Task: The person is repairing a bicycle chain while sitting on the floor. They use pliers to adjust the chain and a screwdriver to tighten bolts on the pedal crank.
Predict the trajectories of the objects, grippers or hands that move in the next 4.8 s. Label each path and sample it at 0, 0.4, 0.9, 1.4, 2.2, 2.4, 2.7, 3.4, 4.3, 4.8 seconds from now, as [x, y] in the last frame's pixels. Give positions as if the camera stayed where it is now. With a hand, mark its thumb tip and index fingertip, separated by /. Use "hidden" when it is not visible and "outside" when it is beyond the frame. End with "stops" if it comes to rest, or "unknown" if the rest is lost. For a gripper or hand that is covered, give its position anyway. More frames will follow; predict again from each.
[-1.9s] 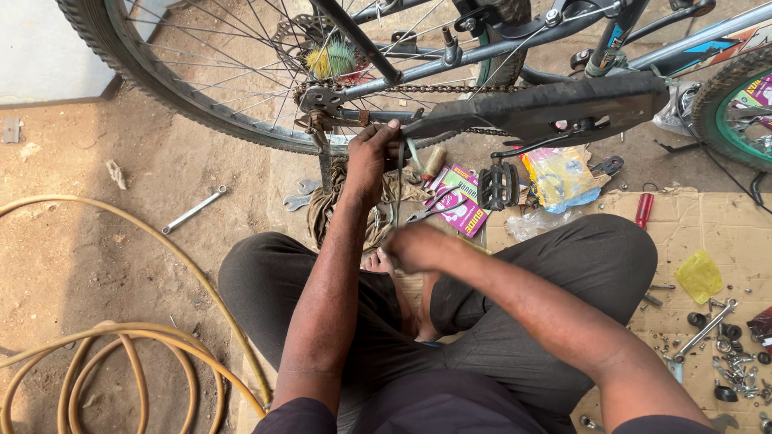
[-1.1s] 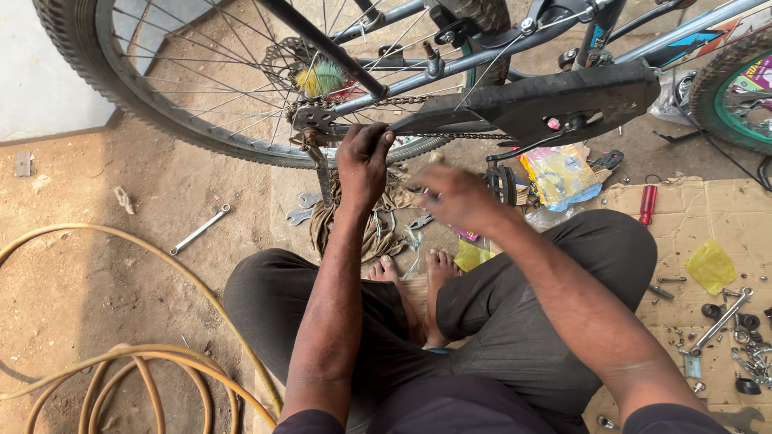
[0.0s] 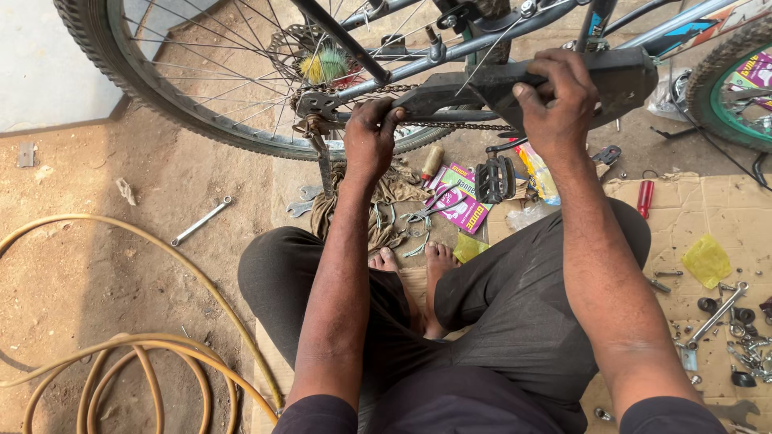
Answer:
black chain guard: [521, 92] [519, 91] [532, 82] [529, 83] [507, 75] [513, 79] [559, 75] [555, 81] [580, 72] [565, 71]
left hand: [401, 111]/[395, 104] [400, 111]/[390, 101] [396, 107]/[386, 96] [391, 109]/[381, 97] [379, 103]/[370, 95] [382, 119]/[366, 101] [536, 133]/[515, 103] [668, 77]/[670, 50] [694, 80]/[693, 54] [692, 79]/[713, 47]
right hand: [517, 87]/[529, 69] [525, 85]/[534, 64] [490, 118]/[492, 107] [487, 120]/[495, 112] [468, 147]/[464, 135] [476, 138]/[480, 123] [533, 131]/[550, 108] [707, 76]/[702, 54] [696, 84]/[705, 79] [693, 87]/[707, 74]

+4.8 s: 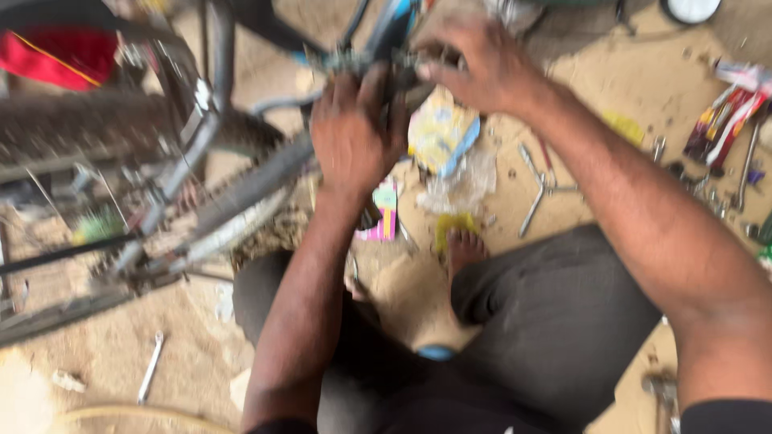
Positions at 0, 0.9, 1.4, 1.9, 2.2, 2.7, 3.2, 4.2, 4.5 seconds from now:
black chain guard: [302, 154] [308, 166] [307, 164] [300, 164] [306, 158] [302, 160] [314, 163] [305, 157] [305, 159]
metal pliers: [346, 262] [346, 262] [346, 262] [346, 262] hidden hidden hidden [478, 80] [458, 81]
left hand: [399, 99]/[386, 68] [405, 114]/[394, 92] [404, 109]/[388, 91] [403, 108]/[385, 93] [404, 102]/[382, 72] [408, 93]/[392, 86] [407, 102]/[387, 90] [408, 95]/[385, 79] [411, 95]/[387, 81]
right hand: [426, 77]/[431, 54] [400, 57]/[411, 54] [449, 53]/[450, 50] [423, 75]/[424, 69] [454, 161]/[453, 152] [374, 246]/[371, 239] [376, 250]/[381, 244] [497, 137]/[474, 99] [492, 129]/[477, 55]

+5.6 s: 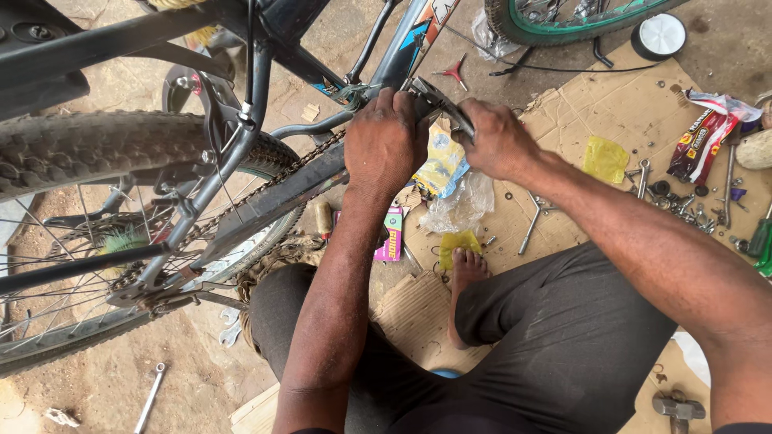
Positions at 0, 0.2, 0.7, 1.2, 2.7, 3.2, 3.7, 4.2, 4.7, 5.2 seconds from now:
black chain guard: [320, 175] [316, 173] [315, 178] [314, 172] [324, 188] [324, 191] [331, 189] [330, 190] [328, 171] [320, 169]
metal pliers: [444, 105] [459, 110] [707, 35] [506, 178] [475, 97] [472, 94] [471, 99] [472, 90] [496, 107] [508, 89]
left hand: [425, 122]/[404, 112] [425, 125]/[405, 112] [413, 120]/[387, 101] [410, 118]/[397, 91] [424, 140]/[411, 111] [425, 145]/[412, 113] [424, 144]/[411, 113] [423, 141]/[410, 111] [421, 113]/[416, 92] [420, 111]/[407, 94]
right hand: [459, 141]/[464, 122] [460, 148]/[457, 138] [628, 35]/[598, 53] [512, 186]/[504, 186] [493, 133]/[465, 100] [478, 127]/[457, 92] [481, 127]/[463, 93] [493, 110]/[483, 121] [505, 132]/[483, 112] [504, 140]/[482, 87]

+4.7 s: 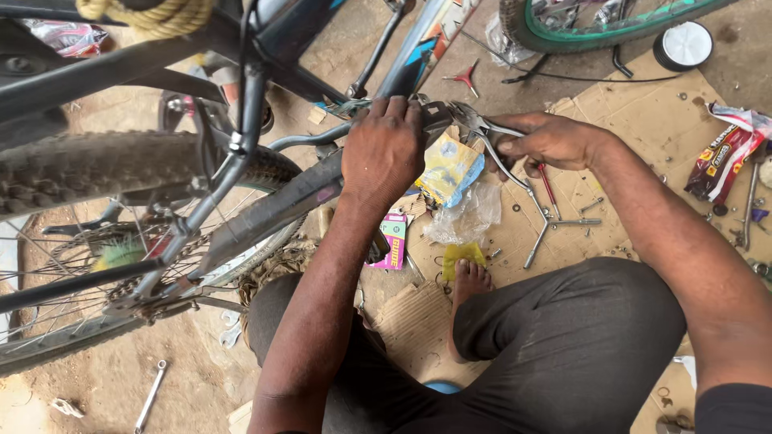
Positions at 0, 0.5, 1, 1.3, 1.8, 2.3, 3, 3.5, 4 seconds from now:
black chain guard: [320, 183] [313, 181] [314, 178] [313, 179] [322, 170] [369, 166] stops
metal pliers: [485, 131] [489, 117] [485, 95] [475, 101] [525, 116] [622, 176] [768, 229] [698, 276] hidden
left hand: [413, 129]/[409, 107] [413, 127]/[399, 109] [414, 129]/[400, 103] [410, 129]/[399, 102] [432, 120]/[419, 80] [600, 114]/[597, 125] [694, 164]/[683, 176] [686, 195]/[673, 188] [673, 234]/[666, 220]
right hand: [503, 148]/[482, 125] [500, 157]/[481, 100] [477, 137]/[478, 82] [475, 144]/[466, 97] [533, 156]/[510, 127] [618, 193]/[590, 166] [735, 248]/[723, 228] [676, 296]/[666, 288] [644, 274]/[637, 266]

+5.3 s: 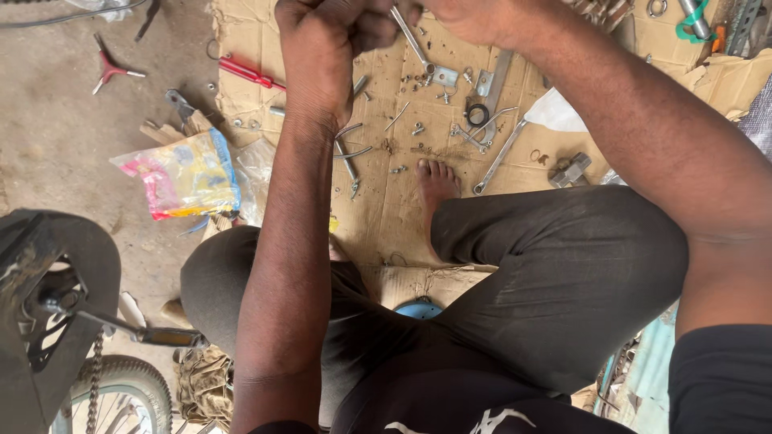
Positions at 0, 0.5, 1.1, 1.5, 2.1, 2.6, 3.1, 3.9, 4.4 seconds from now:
small metal bolt: hidden hidden hidden hidden hidden [393, 37] [407, 25] [199, 35] [139, 196]
left hand: outside [376, 11]/[376, 18] [328, 43]/[334, 30] [303, 13]/[315, 41] [323, 9]/[338, 27] [375, 26]/[380, 43] [392, 23]/[407, 34] [182, 43]/[212, 69] [144, 202]/[149, 193]

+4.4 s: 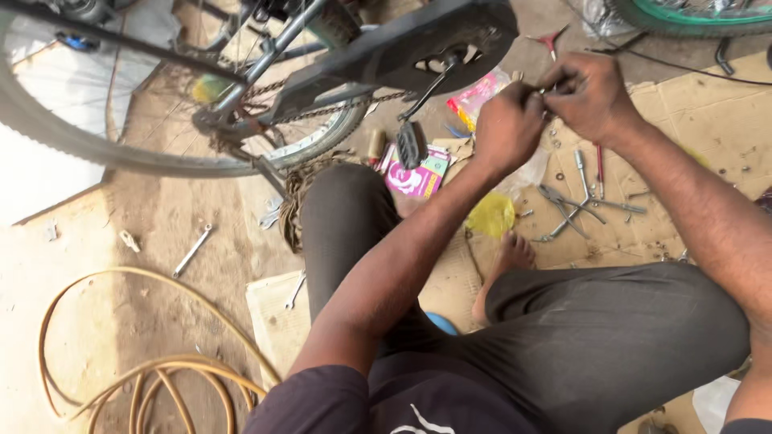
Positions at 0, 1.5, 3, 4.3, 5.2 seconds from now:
black chain guard: [392, 58] [392, 58] [392, 58] [355, 97] [354, 96]
small metal bolt: [542, 90] [574, 154] outside [523, 1] outside
left hand: [540, 95]/[534, 95] [550, 144]/[547, 144] outside [505, 1]/outside outside
right hand: [547, 94]/[549, 87] [570, 157]/[574, 156] outside outside outside

